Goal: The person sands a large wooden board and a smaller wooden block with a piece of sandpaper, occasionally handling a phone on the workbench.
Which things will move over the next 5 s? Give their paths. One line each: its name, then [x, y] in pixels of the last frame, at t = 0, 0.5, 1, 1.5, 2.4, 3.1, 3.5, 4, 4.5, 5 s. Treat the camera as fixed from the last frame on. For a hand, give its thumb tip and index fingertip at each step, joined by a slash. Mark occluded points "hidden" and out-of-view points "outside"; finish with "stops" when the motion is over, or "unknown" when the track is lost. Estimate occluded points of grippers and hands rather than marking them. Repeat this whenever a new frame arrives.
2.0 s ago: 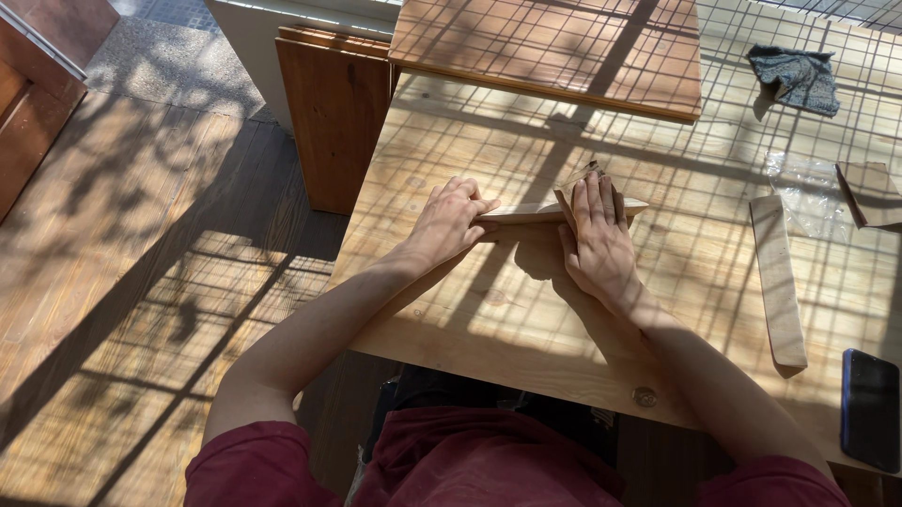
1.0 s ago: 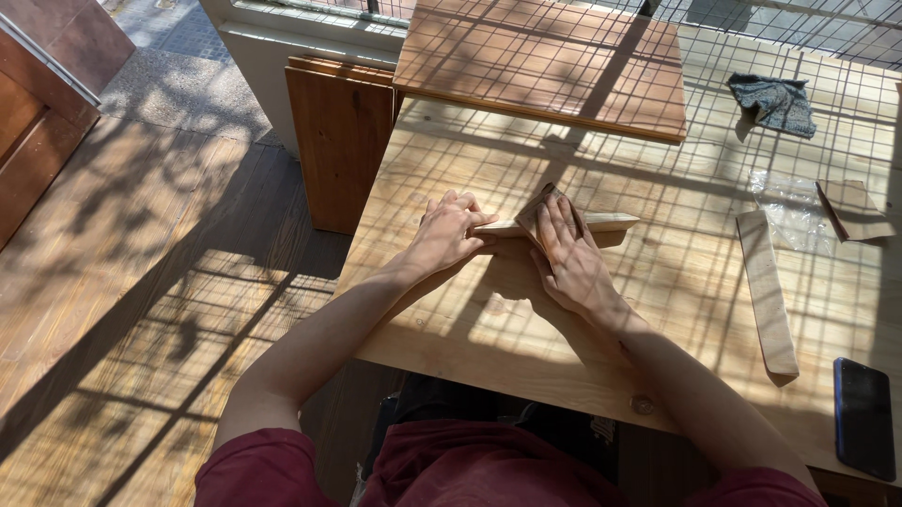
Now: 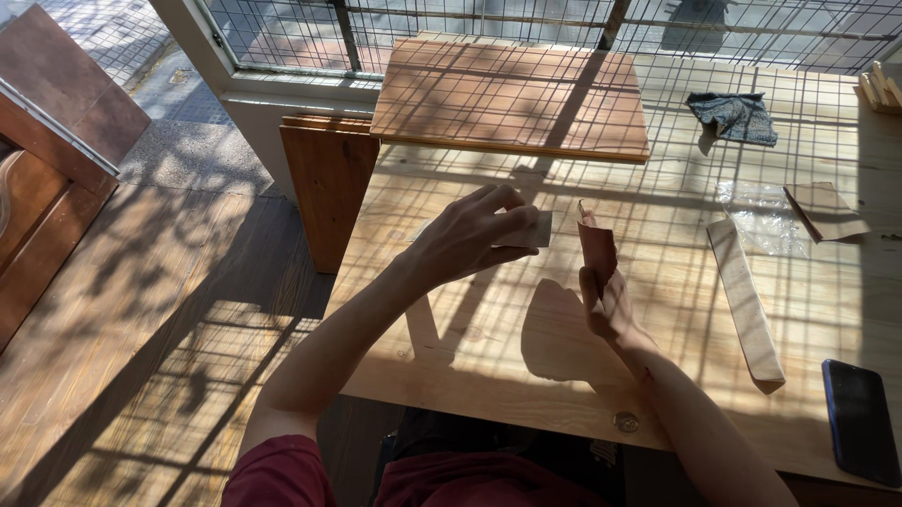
light wooden strip with mitered ends: [486, 232] [447, 271] [444, 263] [459, 254] [474, 253] [483, 272] [474, 256] [486, 257] [491, 276] [485, 252]
folded red sandpaper with tan backing: [598, 249] [554, 252] [556, 272] [575, 264] [588, 254] [588, 255] [590, 257] [598, 243] [598, 250] [600, 250]
left hand: [528, 246]/[536, 222] [510, 280]/[540, 255] [507, 273]/[527, 248] [521, 264]/[533, 250] [543, 262]/[550, 254] [546, 277]/[555, 266] [541, 274]/[550, 252] [551, 270]/[557, 258] [554, 279]/[564, 264] [550, 261]/[560, 245]
right hand: [581, 268]/[574, 274] [535, 274]/[529, 253] [541, 284]/[525, 266] [564, 272]/[544, 251] [589, 259]/[558, 242] [588, 262]/[564, 247] [587, 255]/[553, 238] [594, 253]/[567, 238] [599, 257]/[573, 242] [593, 261]/[569, 243]

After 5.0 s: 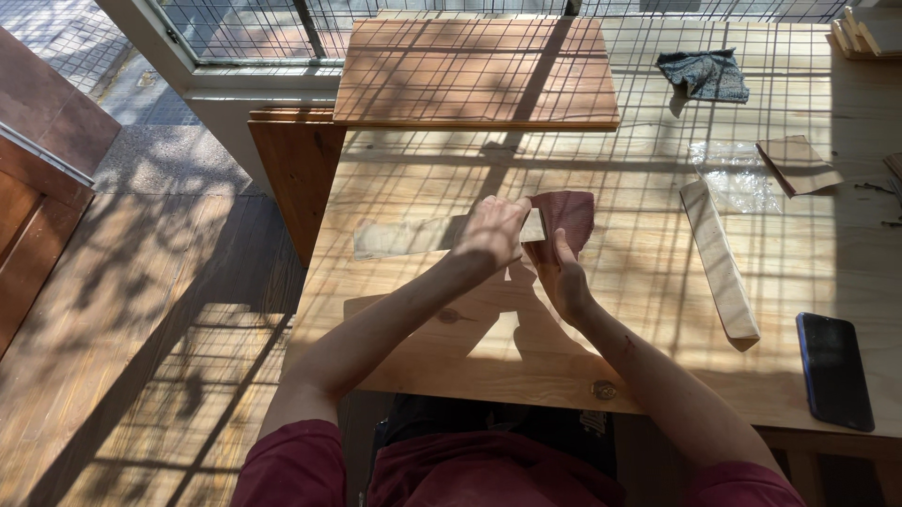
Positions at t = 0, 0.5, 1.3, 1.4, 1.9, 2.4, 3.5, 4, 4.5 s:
light wooden strip with mitered ends: [447, 232] [464, 245] [455, 246] [451, 250] [466, 244] [463, 241] [464, 237] [474, 243] [476, 247]
folded red sandpaper with tan backing: [564, 221] [579, 208] [549, 226] [543, 229] [540, 213] [493, 221] [507, 212] [510, 208] [539, 197]
left hand: [513, 236]/[522, 219] [520, 244]/[530, 227] [461, 254]/[456, 238] [432, 257]/[432, 237] [451, 268]/[441, 249] [450, 257]/[446, 245] [443, 268]/[434, 243] [450, 273]/[446, 253] [443, 277]/[444, 251]
right hand: [557, 232]/[533, 217] [579, 210]/[567, 195] [540, 239]/[533, 221] [532, 239]/[529, 216] [517, 246]/[518, 204] [477, 253]/[476, 206] [488, 241]/[493, 197] [493, 240]/[490, 196] [519, 217]/[522, 182]

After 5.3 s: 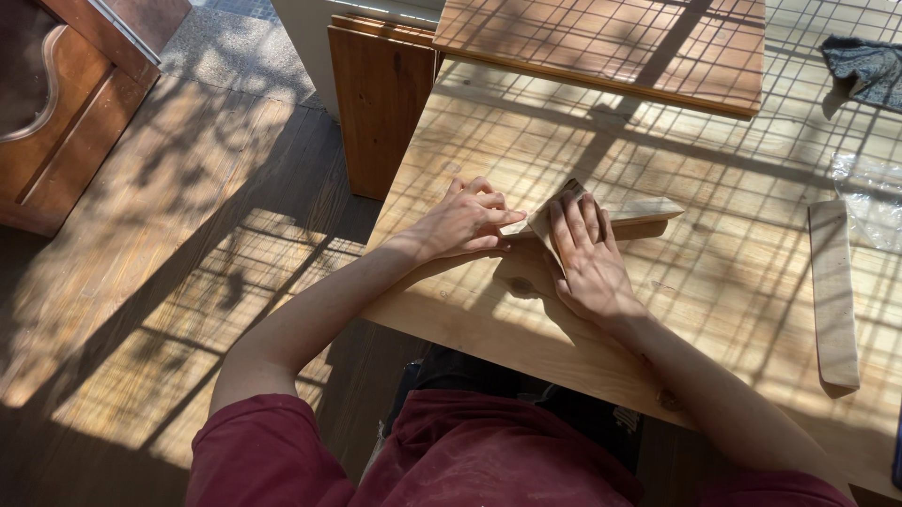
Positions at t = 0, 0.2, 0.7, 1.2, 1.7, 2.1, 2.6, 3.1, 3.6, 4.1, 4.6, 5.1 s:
light wooden strip with mitered ends: [564, 221] [569, 218] [572, 218] [565, 219] [571, 220] [568, 225] [592, 224] [571, 202] [578, 191] [579, 115] [566, 112] [570, 112]
folded red sandpaper with tan backing: [568, 218] [519, 228] [537, 223] [619, 210] [522, 236] [616, 216] [688, 201] [665, 245] [702, 253] [701, 252] [693, 244] [711, 249]
left hand: [496, 242]/[521, 218] [495, 235]/[499, 228] [501, 239]/[514, 224] [507, 246]/[521, 219] [498, 239]/[516, 224] [502, 247]/[523, 220] [540, 246]/[533, 218] [542, 215]/[531, 205] [559, 213]/[562, 179] [560, 136]/[563, 96] [550, 116]/[547, 97] [626, 235]/[612, 235]
right hand: [542, 274]/[549, 207] [504, 281]/[514, 215] [523, 277]/[532, 213] [580, 242]/[608, 193] [530, 277]/[521, 223] [576, 251]/[602, 202] [637, 226]/[672, 188] [634, 284]/[636, 247] [661, 268]/[681, 235] [655, 275]/[668, 233] [653, 279]/[656, 241] [646, 337]/[652, 318]

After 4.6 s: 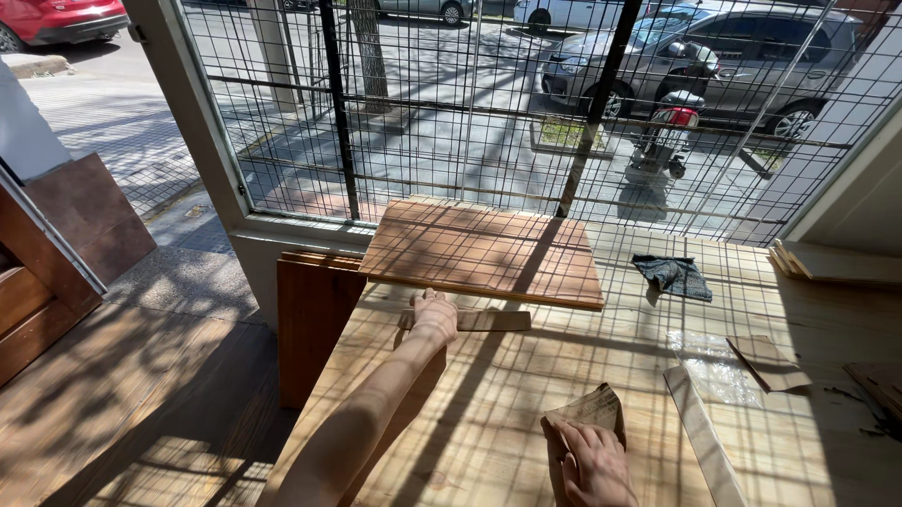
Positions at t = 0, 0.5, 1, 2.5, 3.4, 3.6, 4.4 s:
light wooden strip with mitered ends: [703, 444] [703, 444] [703, 449] [462, 413] [469, 411] [467, 410] [435, 413]
folded red sandpaper with tan backing: [588, 420] [590, 421] [590, 421] [596, 404] [533, 394] [523, 397] [543, 393]
left hand: [455, 323]/[452, 309] [525, 417]/[516, 419] [465, 484]/[464, 484] [481, 425]/[470, 407] [476, 420]/[476, 404] [467, 425]/[473, 401] [493, 427]/[499, 390]
right hand: [566, 460]/[558, 422] outside/[559, 497] outside/[730, 497] [579, 431]/[565, 393] [529, 445]/[512, 384] [520, 442]/[507, 389] [542, 405]/[535, 392]

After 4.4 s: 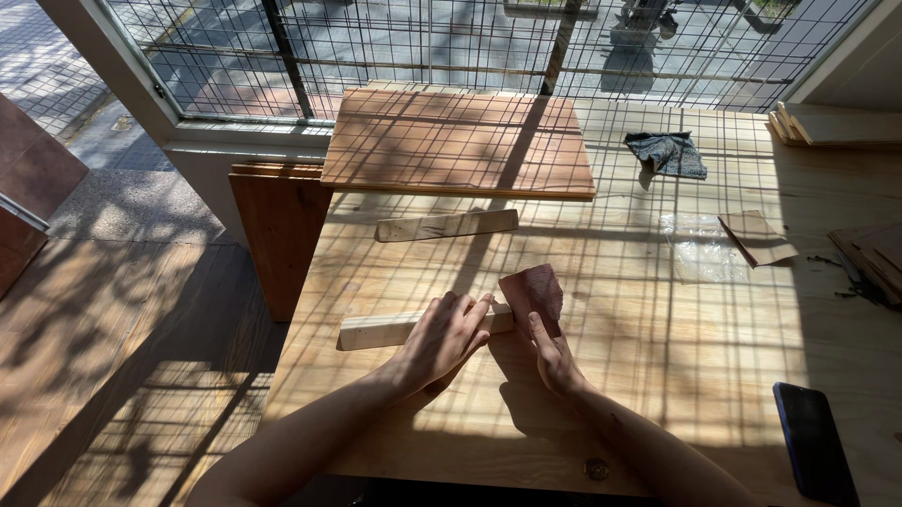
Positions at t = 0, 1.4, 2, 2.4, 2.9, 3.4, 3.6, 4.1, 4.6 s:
light wooden strip with mitered ends: [424, 327] [428, 332] [417, 326] [415, 328] [402, 345] [406, 357] [402, 353] [406, 350] [423, 340]
folded red sandpaper with tan backing: [533, 296] [529, 299] [531, 304] [533, 316] [517, 319] [516, 320] [505, 329] [513, 318] [526, 320]
left hand: [484, 335]/[489, 299] [494, 344]/[502, 308] [484, 333]/[498, 303] [478, 327]/[491, 295] [479, 326]/[487, 307] [473, 346]/[496, 322] [464, 340]/[478, 328] [468, 342]/[474, 337] [494, 344]/[495, 325]
right hand: [533, 309]/[525, 296] [530, 313]/[504, 295] [545, 316]/[511, 300] [533, 334]/[505, 313] [509, 327]/[486, 309] [500, 338]/[494, 314] [489, 342]/[492, 290] [496, 338]/[497, 284] [510, 337]/[495, 315]

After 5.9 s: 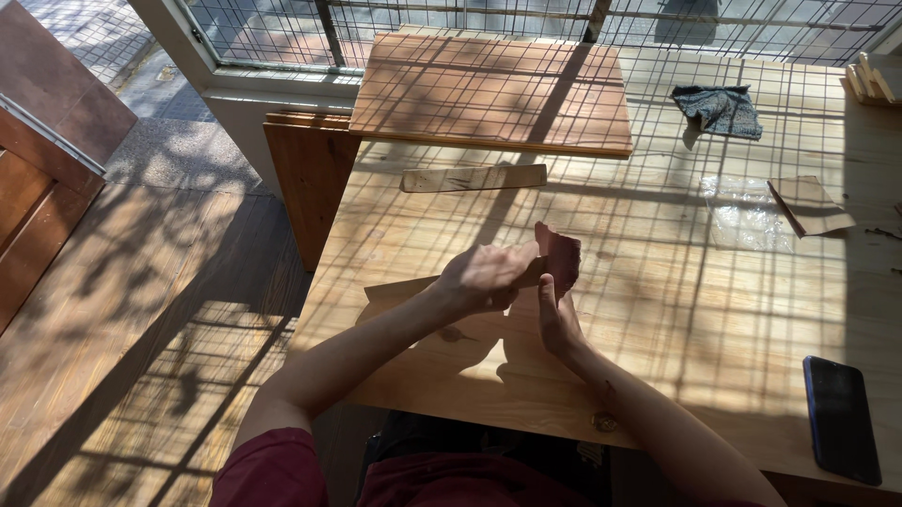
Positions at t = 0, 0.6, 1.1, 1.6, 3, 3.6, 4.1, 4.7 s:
light wooden strip with mitered ends: [455, 284] [465, 290] [464, 289] [469, 306] [460, 288] [450, 274] [459, 286] [464, 279]
left hand: [512, 292]/[527, 249] [517, 298]/[530, 281] [519, 300]/[534, 265] [526, 311]/[544, 268] [523, 279]/[538, 260] [521, 288]/[531, 239] [512, 270]/[536, 236] [468, 300]/[467, 257]
right hand: [546, 275]/[540, 259] [561, 271]/[552, 245] [564, 259]/[551, 242] [568, 269]/[549, 257] [553, 262]/[551, 242] [550, 269]/[549, 247] [533, 281]/[549, 233] [521, 293]/[528, 249]

